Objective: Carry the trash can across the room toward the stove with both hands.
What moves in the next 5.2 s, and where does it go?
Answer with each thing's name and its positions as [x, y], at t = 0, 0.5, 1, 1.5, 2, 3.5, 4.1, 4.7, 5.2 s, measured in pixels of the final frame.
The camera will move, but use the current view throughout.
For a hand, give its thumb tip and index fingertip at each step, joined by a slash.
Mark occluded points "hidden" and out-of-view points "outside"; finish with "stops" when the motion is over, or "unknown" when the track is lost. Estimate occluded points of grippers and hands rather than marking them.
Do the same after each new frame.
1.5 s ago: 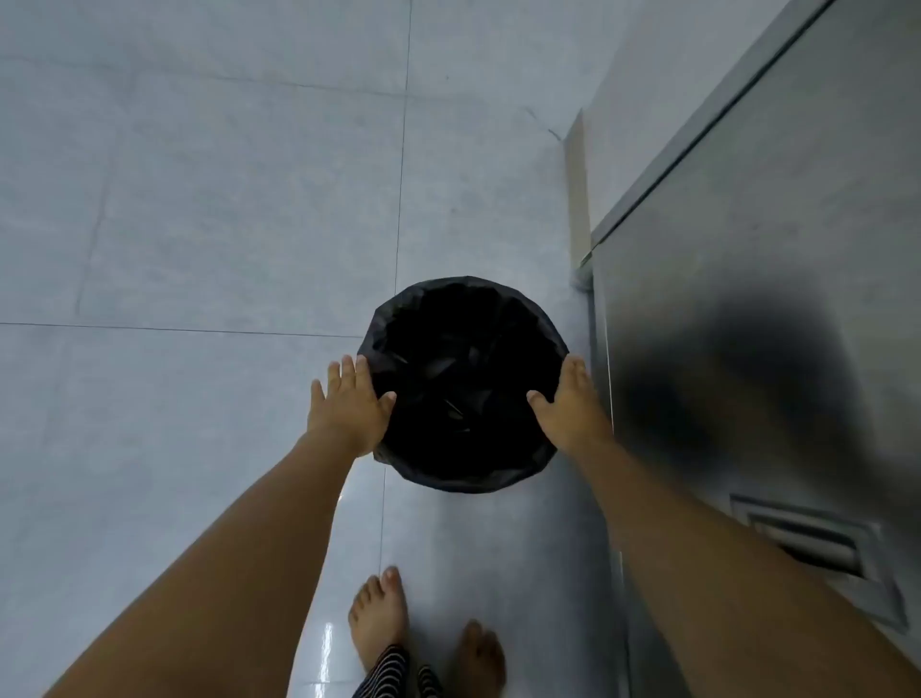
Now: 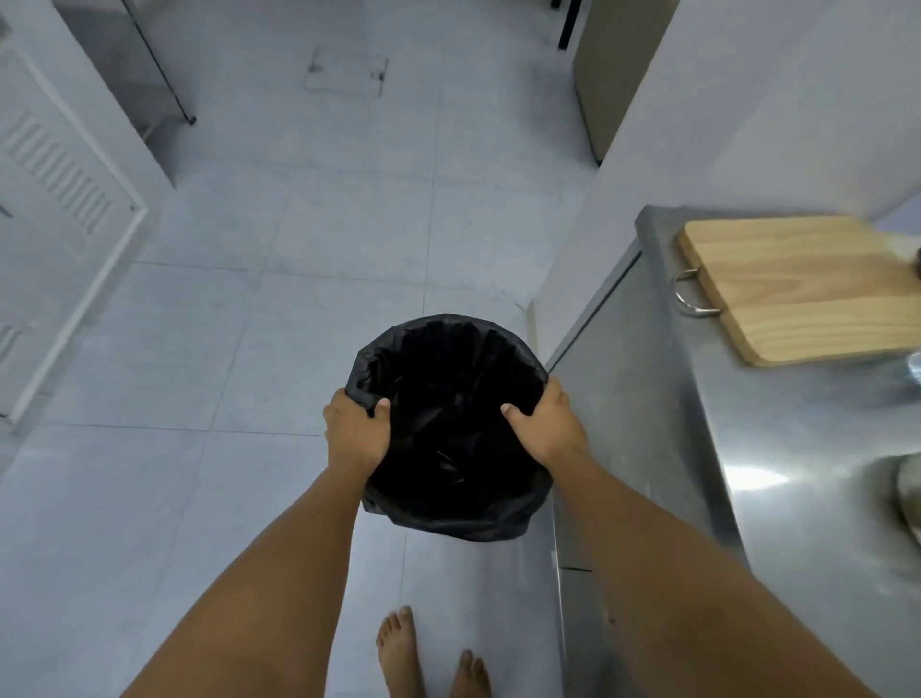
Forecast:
black bag-lined trash can: [450, 426] [422, 391] [443, 270] [475, 137] [480, 57] outside outside outside outside
left hand: [386, 400]/[359, 398] [349, 349]/[320, 349] [380, 223]/[355, 231] [421, 93]/[396, 106] [435, 18]/[420, 35] outside outside outside outside
right hand: [505, 402]/[547, 378] [482, 360]/[525, 345] [498, 237]/[538, 236] [521, 109]/[553, 116] [519, 31]/[547, 42] outside outside outside outside

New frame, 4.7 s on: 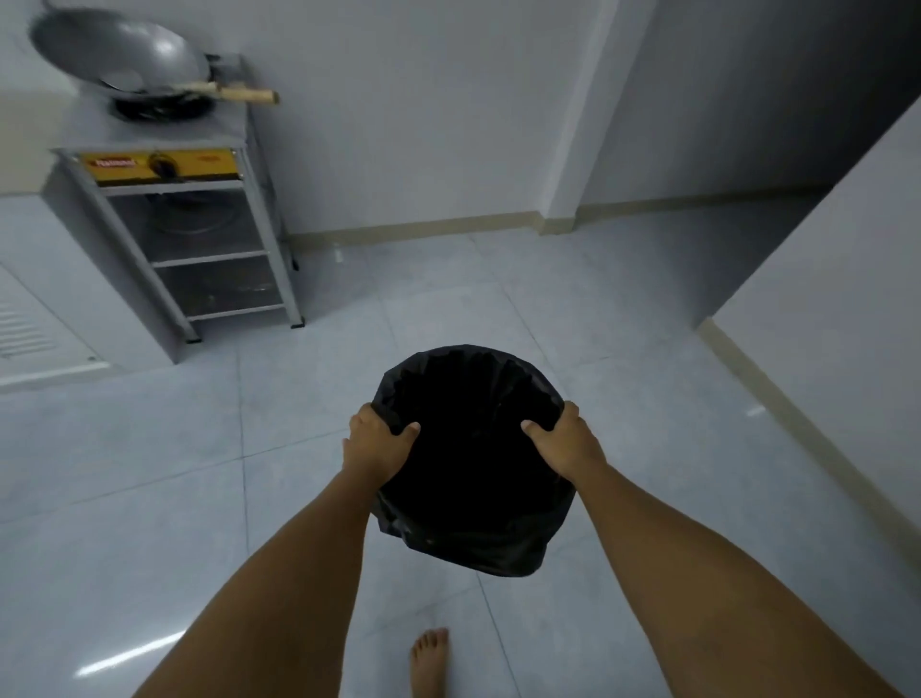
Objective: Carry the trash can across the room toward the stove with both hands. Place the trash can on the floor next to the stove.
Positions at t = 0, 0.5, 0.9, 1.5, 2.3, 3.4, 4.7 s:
black bag-lined trash can: [471, 458] [446, 352] [438, 274] [391, 217] [360, 216] [354, 260] [345, 230]
left hand: [418, 423]/[375, 413] [397, 327]/[359, 330] [395, 254]/[361, 263] [356, 202]/[330, 213] [336, 210]/[314, 221] [330, 260]/[311, 261] [323, 228]/[306, 228]
right hand: [523, 418]/[563, 407] [485, 309]/[514, 303] [468, 237]/[492, 234] [414, 188]/[437, 189] [377, 200]/[396, 195] [373, 254]/[385, 246] [365, 223]/[375, 215]

